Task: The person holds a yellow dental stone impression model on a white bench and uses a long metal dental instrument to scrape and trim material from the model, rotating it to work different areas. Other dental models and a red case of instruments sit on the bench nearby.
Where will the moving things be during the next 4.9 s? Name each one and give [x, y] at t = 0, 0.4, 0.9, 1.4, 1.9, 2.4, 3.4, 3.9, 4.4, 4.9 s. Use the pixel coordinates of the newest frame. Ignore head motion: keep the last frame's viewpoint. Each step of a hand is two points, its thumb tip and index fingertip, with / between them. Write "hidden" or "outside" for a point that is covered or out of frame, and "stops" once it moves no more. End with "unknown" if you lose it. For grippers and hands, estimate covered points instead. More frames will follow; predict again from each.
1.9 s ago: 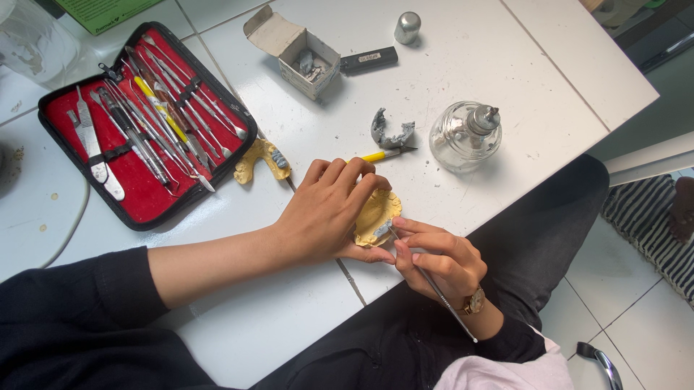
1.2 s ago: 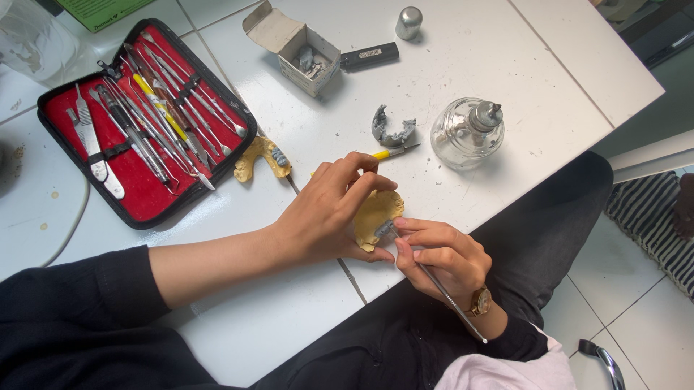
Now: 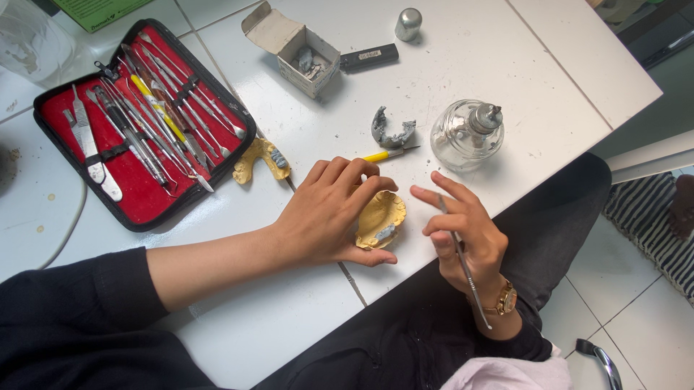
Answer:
long metal dental carver: [464, 263] [457, 261] [466, 265] [470, 270] [456, 282] [451, 284] [450, 284] [449, 282] [448, 278] [449, 284]
left hand: [394, 268]/[386, 188] [387, 256]/[380, 226] [387, 260]/[399, 188] [394, 258]/[399, 200] [388, 256]/[405, 207] stops
right hand: [431, 228]/[431, 225] [403, 232]/[430, 228] [445, 228]/[435, 221] [432, 223]/[452, 220] [408, 245]/[426, 246] [401, 245]/[423, 249] stops

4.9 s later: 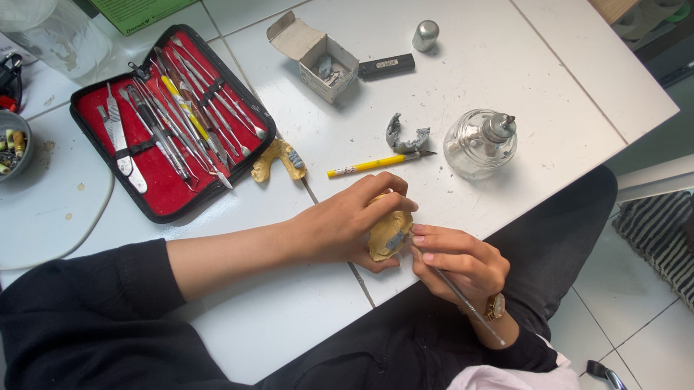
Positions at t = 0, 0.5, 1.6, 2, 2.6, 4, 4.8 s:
left hand: [391, 266]/[413, 210] [392, 266]/[414, 210] [391, 268]/[414, 210] [392, 267]/[415, 210] [394, 267]/[417, 209] [393, 280]/[417, 213] [393, 280]/[437, 195]

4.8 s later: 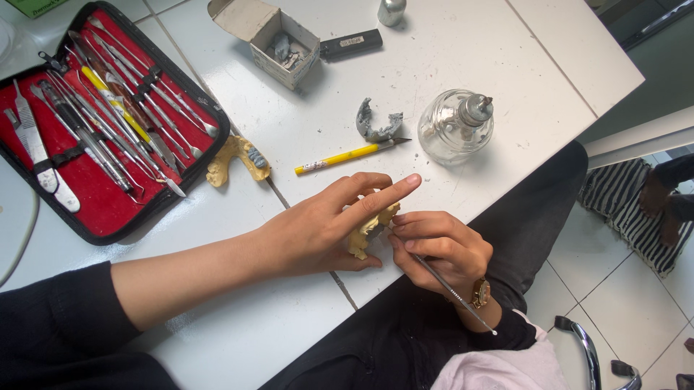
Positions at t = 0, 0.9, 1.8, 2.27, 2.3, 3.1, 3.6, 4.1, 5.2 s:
yellow full-palate dental model: [371, 225] [369, 223] [367, 219] [363, 215] [363, 215] [370, 213] [379, 213] [382, 213] [362, 215]
long metal dental carver: [446, 285] [437, 272] [442, 271] [436, 273] [435, 272] [439, 276] [446, 271] [448, 275] [429, 278]
left hand: [375, 273]/[415, 185] [369, 259]/[403, 198] [370, 256]/[410, 194] [366, 251]/[407, 189] [365, 250]/[406, 188] [368, 257]/[413, 193] [375, 258]/[424, 204] [376, 259]/[423, 206] [365, 260]/[395, 196]
right hand: [391, 235]/[411, 242] [384, 237]/[407, 237] [392, 232]/[412, 243] [383, 227]/[404, 237] [383, 227]/[403, 236] [382, 227]/[400, 238] [390, 228]/[405, 233] [392, 227]/[408, 232] [375, 229]/[396, 241]

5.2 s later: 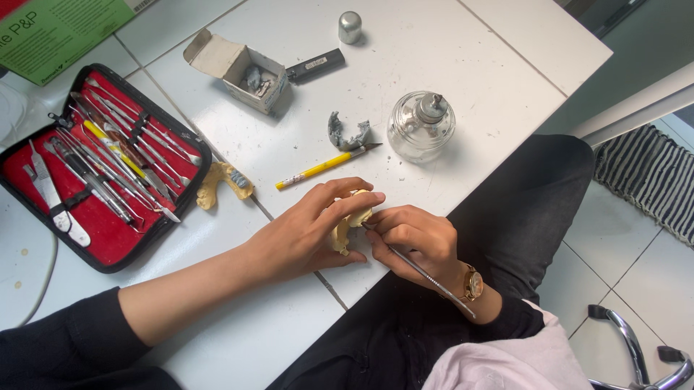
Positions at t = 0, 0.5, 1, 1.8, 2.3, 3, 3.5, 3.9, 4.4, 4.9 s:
yellow full-palate dental model: [351, 220] [359, 219] [368, 217] stops
long metal dental carver: [424, 273] [431, 269] [437, 270] stops
left hand: [361, 263]/[378, 197] [370, 265]/[387, 196] [374, 264]/[402, 203] stops
right hand: [367, 232]/[387, 241] [380, 228]/[399, 234] [383, 232]/[399, 236] [382, 230]/[399, 232] [383, 229]/[402, 235] [383, 231]/[399, 233] [381, 229]/[400, 233] [383, 229]/[399, 232] [378, 234]/[396, 237] [380, 233]/[397, 238]

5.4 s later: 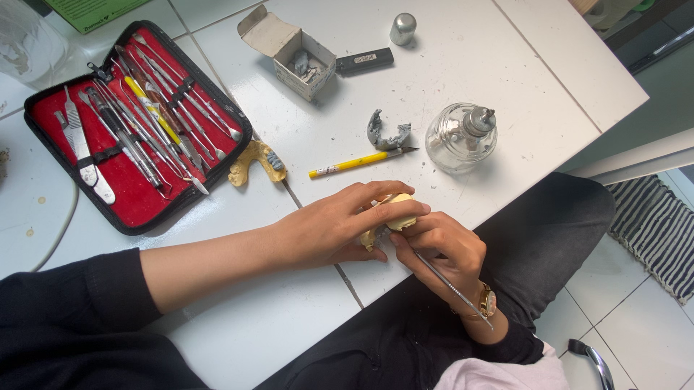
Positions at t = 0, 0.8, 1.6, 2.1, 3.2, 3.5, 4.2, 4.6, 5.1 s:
left hand: [385, 267]/[424, 209] [385, 266]/[395, 189] [385, 265]/[395, 187] [382, 267]/[409, 195] [384, 265]/[388, 185] [387, 261]/[378, 182] [388, 256]/[374, 190] stops

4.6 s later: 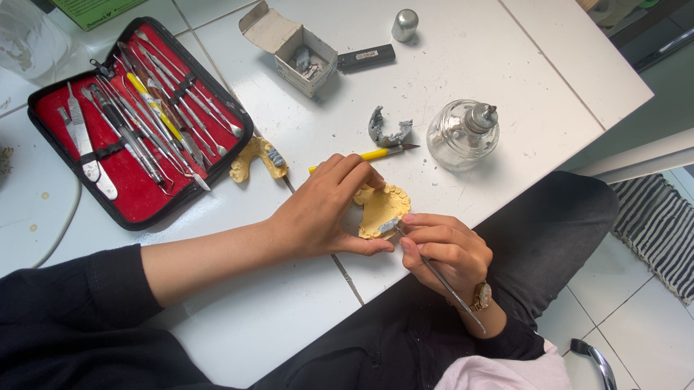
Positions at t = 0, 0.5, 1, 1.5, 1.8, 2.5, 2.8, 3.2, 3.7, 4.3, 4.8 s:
yellow full-palate dental model: [383, 210] [382, 211] [381, 211] [381, 210] [380, 212] [375, 221] stops
left hand: [387, 251]/[374, 188] [387, 251]/[374, 188] [386, 251]/[374, 188] [387, 252]/[374, 183] [389, 259]/[381, 187] stops
right hand: [400, 236]/[421, 246] [397, 239]/[420, 248] [398, 238]/[420, 246] [400, 243]/[425, 240] [408, 239]/[428, 238] [395, 244]/[415, 247] [393, 248]/[410, 248] [392, 251]/[408, 248] [392, 250]/[407, 248] [391, 250]/[409, 246] [391, 241]/[409, 241]

